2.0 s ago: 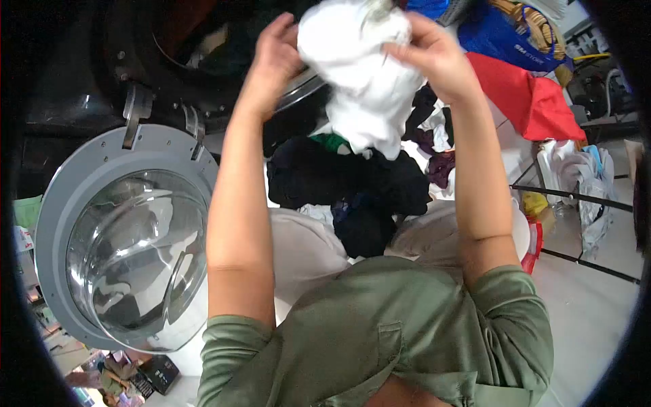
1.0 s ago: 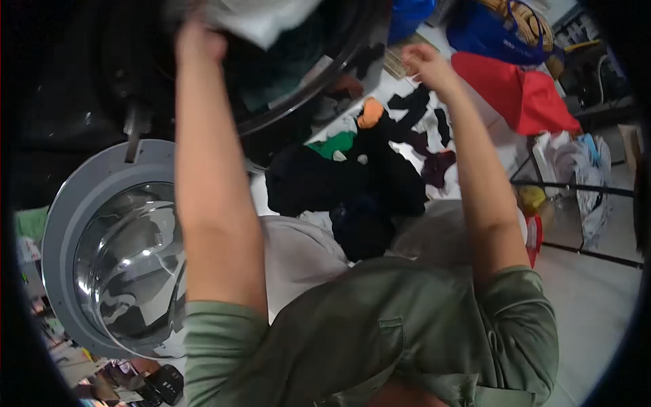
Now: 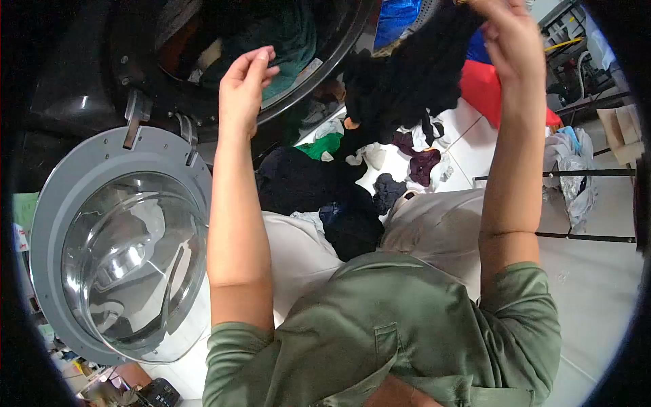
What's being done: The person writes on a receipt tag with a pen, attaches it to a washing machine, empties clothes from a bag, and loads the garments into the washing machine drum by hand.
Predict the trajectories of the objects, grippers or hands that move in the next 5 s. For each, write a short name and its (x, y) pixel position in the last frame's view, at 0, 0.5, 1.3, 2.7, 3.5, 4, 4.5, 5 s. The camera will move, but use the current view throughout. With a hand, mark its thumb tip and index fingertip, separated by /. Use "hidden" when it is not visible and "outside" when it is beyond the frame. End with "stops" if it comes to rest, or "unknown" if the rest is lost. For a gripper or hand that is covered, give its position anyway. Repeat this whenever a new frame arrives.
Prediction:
black garment: (412, 76) (422, 119) hidden hidden hidden hidden hidden hidden
dark navy garment: (300, 178) (300, 178) (287, 183) (344, 164) hidden hidden hidden hidden
dark navy shorts: hidden hidden hidden hidden (298, 180) (344, 91) (385, 109) (381, 138)
left hand: (267, 54)/(273, 50) (429, 128)/(422, 109) (284, 72)/(279, 63) (305, 86)/(290, 77) (197, 77)/(201, 68) (318, 129)/(310, 99) (329, 54)/(371, 47) (321, 89)/(319, 94)
right hand: (450, 5)/outside outside (300, 199)/(303, 173) (345, 168)/(343, 151) (315, 201)/(314, 184) (310, 10)/(297, 1) (422, 99)/(434, 78) (433, 112)/(422, 102)

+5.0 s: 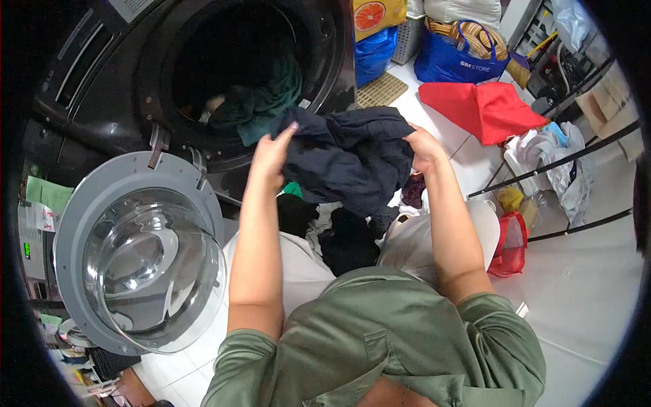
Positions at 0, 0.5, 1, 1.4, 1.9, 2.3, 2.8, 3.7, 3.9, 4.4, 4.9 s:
dark navy shorts: (348, 158) (361, 186) (326, 167) (328, 216) (361, 191) (341, 192) (329, 179) (378, 175) (383, 177) (376, 187) (372, 192)
white card with round red logo: hidden hidden hidden hidden hidden hidden (409, 159) (474, 279) (469, 274) stops
left hand: (293, 122)/(297, 127) (328, 144)/(329, 143) (362, 160)/(359, 157) (389, 205)/(381, 192) (349, 176)/(340, 175) (321, 163)/(311, 155) (317, 142)/(317, 129) (361, 155)/(350, 130) (364, 160)/(355, 136) (358, 169)/(348, 150) (355, 174)/(345, 156)
right hand: (393, 131)/(383, 124) (378, 160)/(376, 159) (344, 178)/(339, 173) (345, 197)/(340, 193) (357, 188)/(353, 184) (359, 198)/(359, 197) (409, 167)/(404, 155) (473, 279)/(473, 281) (470, 282)/(469, 280) (476, 278)/(475, 279) (466, 283)/(465, 283)

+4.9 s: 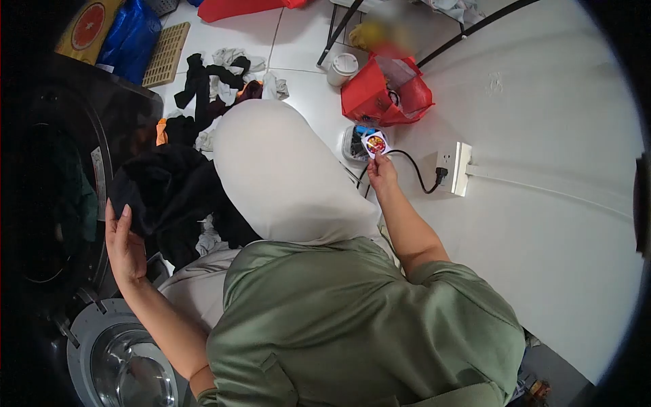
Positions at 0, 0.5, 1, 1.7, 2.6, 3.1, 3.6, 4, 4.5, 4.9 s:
dark navy shorts: (165, 191) (168, 183) (154, 160) (127, 221) (105, 230) (143, 257) (181, 258) (124, 241) (42, 215) (168, 237)
white card with round red logo: (375, 143) (379, 146) (410, 152) hidden hidden hidden hidden hidden hidden hidden
left hand: (126, 209)/(119, 191) (132, 202)/(125, 182) (108, 199)/(105, 179) (65, 240)/(66, 234) (55, 233)/(68, 208) (193, 230)/(198, 228) (135, 196)/(154, 194) (101, 241)/(102, 232) (78, 202)/(77, 179) (65, 271)/(70, 266)
right hand: (377, 152)/(378, 153) (368, 156)/(369, 156) (144, 230)/(145, 228) (126, 215)/(131, 209) (59, 124)/(60, 111) (161, 249)/(154, 245) (205, 265)/(195, 257) (86, 209)/(92, 194) unknown

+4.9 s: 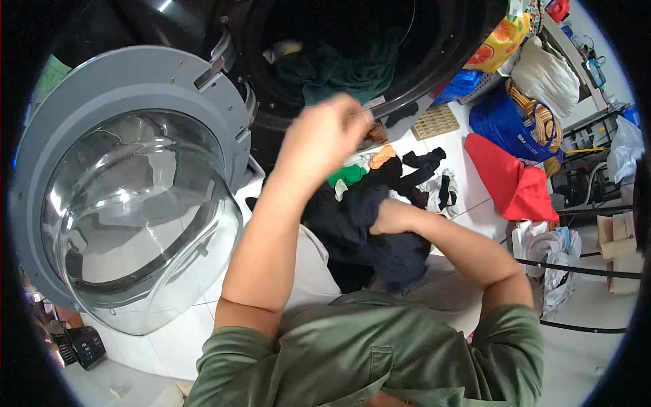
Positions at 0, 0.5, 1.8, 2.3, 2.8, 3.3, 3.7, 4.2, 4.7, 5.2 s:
dark navy shorts: (366, 229) (347, 50) (426, 167) (428, 163) (448, 170) (438, 166) (457, 151) (478, 146) (459, 164) (408, 203)
left hand: (370, 117)/(352, 113) (279, 67)/(270, 56) (376, 93)/(387, 90) (363, 95)/(374, 89) (424, 155)/(457, 125) (385, 123)/(376, 106) (418, 124)/(419, 120) (432, 177)/(425, 137) (437, 137)/(433, 134) (383, 114)/(376, 113)
right hand: (376, 233)/(380, 220) outside (449, 170)/(459, 138) (479, 148)/(474, 144) (433, 160)/(411, 141) (487, 144)/(474, 130) (503, 138)/(498, 129) (536, 107)/(529, 98) (520, 118)/(504, 103) (463, 179)/(456, 177)

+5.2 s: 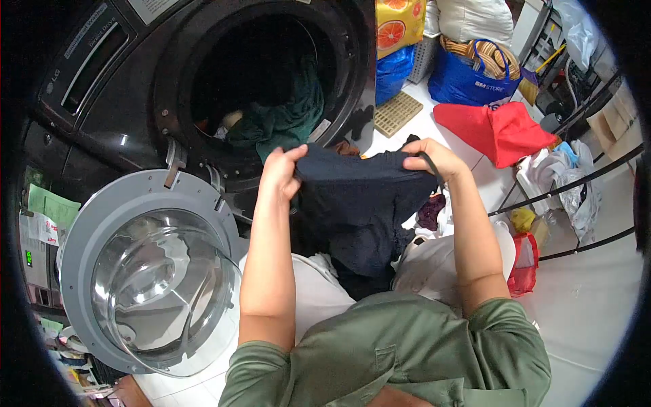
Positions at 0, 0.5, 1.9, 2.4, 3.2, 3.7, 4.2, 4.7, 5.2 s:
dark navy shorts: (361, 203) (376, 181) (363, 205) (370, 207) (384, 209) (397, 197) (386, 203) (389, 206) (423, 216)
small orange packet: hidden hidden hidden hidden hidden (527, 210) (527, 284) (495, 299) (522, 290)
left hand: (305, 143)/(305, 144) (341, 140)/(349, 141) (377, 171)/(357, 187) (417, 208)/(405, 190) (379, 193)/(368, 176) (360, 156)/(349, 160) (371, 158)/(367, 153) (374, 168)/(367, 160) (423, 198)/(408, 171)
right hand: (400, 159)/(398, 160) (384, 88)/(384, 78) (353, 169)/(349, 170) (366, 217)/(365, 217) (366, 216)/(362, 212) (514, 204)/(517, 197) (528, 284)/(528, 282) (498, 300)/(499, 298) (501, 240)/(501, 231)

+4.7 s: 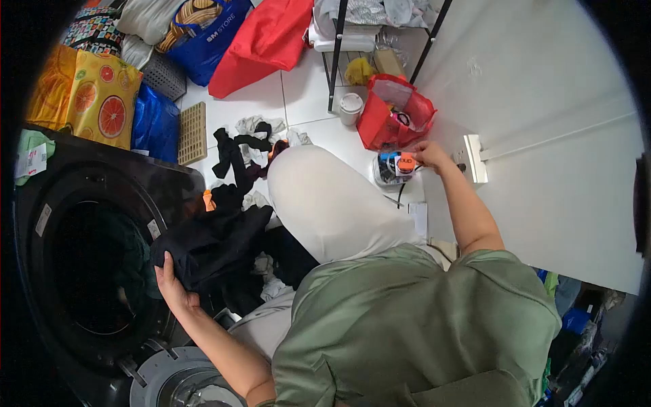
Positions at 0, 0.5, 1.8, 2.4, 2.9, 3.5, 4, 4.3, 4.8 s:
dark navy shorts: (212, 246) (218, 239) (254, 255) (244, 248) (224, 253) (231, 248) (186, 274) (178, 273) (213, 249)
small orange packet: (406, 161) (387, 160) hidden hidden hidden hidden hidden hidden hidden
left hand: (166, 252)/(165, 245) (190, 243)/(175, 229) (273, 266)/(255, 255) (226, 260)/(215, 251) (195, 249)/(190, 243) (208, 237)/(207, 235) (153, 265)/(161, 254) (157, 265)/(164, 259) (181, 255)/(190, 257)
right hand: (412, 156)/(410, 152) (297, 159)/(290, 151) (230, 257)/(227, 254) (229, 240)/(229, 231) (208, 263)/(198, 263) (223, 244)/(206, 245) (207, 169)/(199, 143) (224, 287)/(212, 277) (255, 290)/(241, 285)

